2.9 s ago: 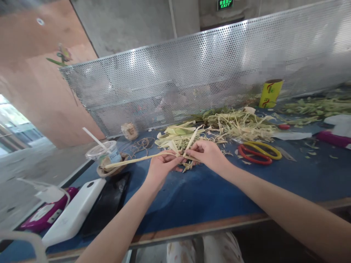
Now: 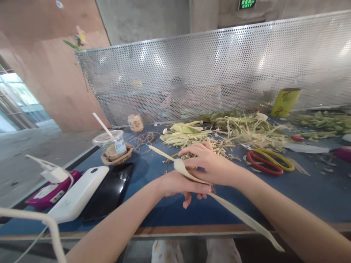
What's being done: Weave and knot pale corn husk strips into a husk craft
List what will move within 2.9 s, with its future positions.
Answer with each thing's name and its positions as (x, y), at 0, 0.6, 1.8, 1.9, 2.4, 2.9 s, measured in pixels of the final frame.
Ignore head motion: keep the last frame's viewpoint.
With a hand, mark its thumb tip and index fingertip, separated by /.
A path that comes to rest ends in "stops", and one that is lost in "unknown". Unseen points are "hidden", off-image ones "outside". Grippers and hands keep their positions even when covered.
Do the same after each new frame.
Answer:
knotted pale corn husk strips: (201, 181) (208, 182) (204, 172) (203, 173) (201, 172) (201, 168)
left hand: (213, 193)/(214, 192) (193, 164)/(214, 185) (205, 186)/(212, 181) (206, 186)/(210, 181) (203, 182)/(208, 178) (203, 182)/(207, 177)
right hand: (188, 169)/(185, 173) (193, 158)/(185, 155) (213, 149)/(200, 158) (213, 149)/(200, 160) (205, 168)/(202, 173) (206, 171)/(202, 174)

